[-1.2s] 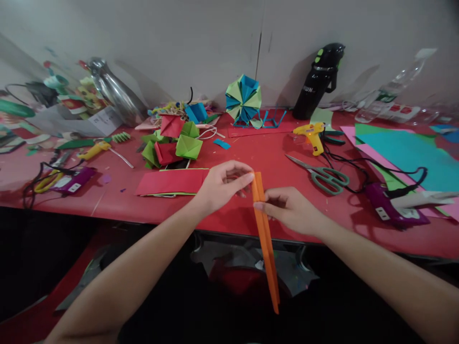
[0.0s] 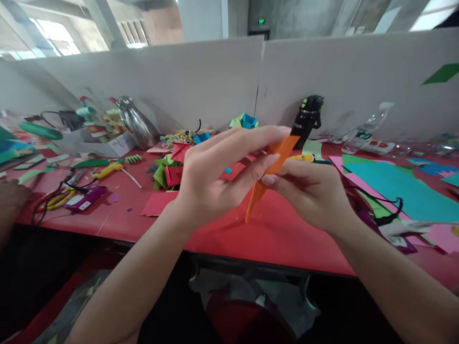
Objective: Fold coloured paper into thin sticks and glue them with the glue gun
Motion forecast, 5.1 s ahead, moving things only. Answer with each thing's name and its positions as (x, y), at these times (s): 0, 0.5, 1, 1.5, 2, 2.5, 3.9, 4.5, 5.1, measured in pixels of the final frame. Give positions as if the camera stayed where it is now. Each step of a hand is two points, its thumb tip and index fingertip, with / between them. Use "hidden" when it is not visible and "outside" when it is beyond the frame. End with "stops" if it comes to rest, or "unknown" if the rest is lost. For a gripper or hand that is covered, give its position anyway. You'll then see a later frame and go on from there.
folded orange paper strip: (263, 182) (257, 179) (260, 190) (251, 199) (251, 212) (250, 215) (244, 213) (227, 216) (217, 220)
left hand: (266, 161)/(299, 137) (257, 152)/(274, 128) (261, 134)/(262, 115) (247, 197)/(246, 193) (238, 210)/(239, 213) (240, 214)/(237, 219) (240, 215)/(235, 221) (242, 216)/(241, 223) (247, 219)/(241, 227)
right hand: (265, 179)/(266, 189) (259, 171)/(280, 189) (258, 162)/(268, 182) (261, 203)/(264, 210) (261, 215)/(264, 221) (258, 217)/(269, 224) (267, 219)/(280, 226) (263, 221)/(271, 232) (259, 217)/(260, 226)

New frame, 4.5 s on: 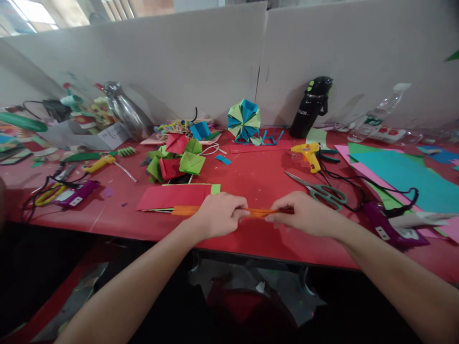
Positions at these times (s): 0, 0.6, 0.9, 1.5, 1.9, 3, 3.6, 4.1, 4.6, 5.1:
folded orange paper strip: (226, 211) (215, 215) (210, 218) (205, 217) (208, 210) (255, 197) (298, 175) (283, 178) (290, 188) (281, 194)
left hand: (242, 210)/(241, 218) (248, 214)/(241, 222) (249, 214)/(245, 225) (245, 211)/(243, 222) (231, 210)/(226, 222) (207, 197)/(207, 203) (255, 207)/(250, 217) (266, 215)/(257, 225) (271, 222)/(260, 232) (256, 218)/(250, 226)
right hand: (265, 216)/(274, 227) (261, 211)/(261, 221) (257, 214)/(258, 221) (261, 212)/(253, 215) (264, 207)/(261, 213) (309, 200)/(305, 207) (279, 191)/(279, 197) (266, 192)/(271, 213) (299, 164)/(291, 181) (315, 155)/(316, 166)

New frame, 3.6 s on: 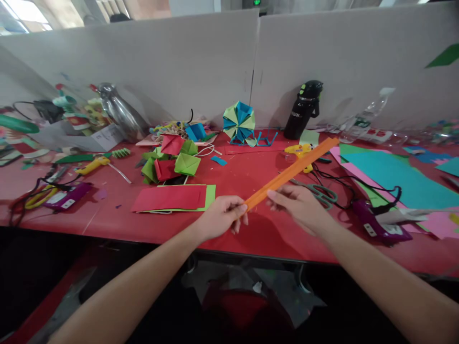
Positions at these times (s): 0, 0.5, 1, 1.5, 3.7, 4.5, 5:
folded orange paper strip: (288, 175) (275, 179) (281, 188) (273, 194) (256, 199) stops
yellow hot glue gun: (300, 152) (300, 152) (300, 152) (300, 152) (294, 148) (269, 153) (269, 155)
left hand: (248, 207)/(244, 217) (259, 214)/(250, 224) (263, 221)/(253, 231) (250, 218)/(243, 225) (256, 195)/(254, 171) unknown
right hand: (271, 191)/(271, 197) (258, 192)/(264, 212) (290, 165)/(283, 182) (305, 156)/(307, 167) (291, 159)/(293, 153) (268, 163)/(269, 160) (268, 165)/(268, 161)

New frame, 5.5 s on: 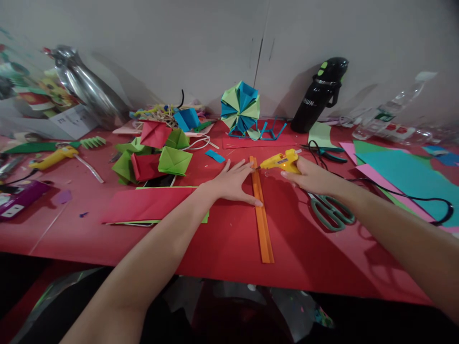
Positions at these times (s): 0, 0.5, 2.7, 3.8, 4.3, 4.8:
yellow hot glue gun: (283, 161) (285, 169) (294, 192) (296, 201) (298, 206) (304, 219)
right hand: (280, 174)/(279, 168) (283, 182)/(277, 172) (294, 206)/(286, 192) (296, 214)/(286, 201) (297, 221)/(291, 212) (304, 235)/(293, 225)

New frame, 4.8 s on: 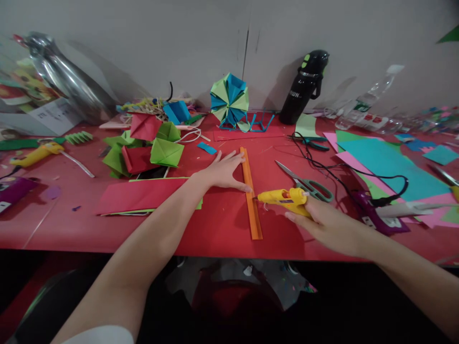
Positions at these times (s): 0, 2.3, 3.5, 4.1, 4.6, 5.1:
yellow hot glue gun: (287, 199) (290, 140) stops
right hand: (287, 213)/(278, 206) (285, 150)/(295, 142) (294, 222)/(289, 228) (293, 214)/(292, 221) (290, 212)/(293, 218) (304, 207)/(291, 210)

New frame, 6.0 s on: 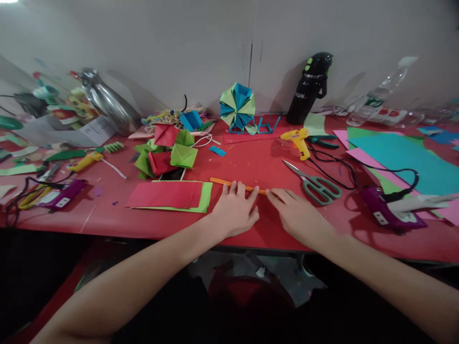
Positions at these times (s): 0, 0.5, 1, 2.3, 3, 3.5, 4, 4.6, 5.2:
left hand: (255, 209)/(256, 187) (245, 203)/(246, 185) (235, 198)/(230, 181) (247, 206)/(249, 183) (255, 214)/(256, 188) (253, 215)/(254, 189) (254, 214)/(256, 186) stops
right hand: (284, 210)/(265, 193) (269, 217)/(259, 192) (268, 216)/(258, 192) (289, 214)/(281, 196) (277, 195)/(270, 190) (257, 190)/(257, 193) (265, 178)/(265, 184) (259, 186)/(256, 189) (259, 187)/(259, 190)

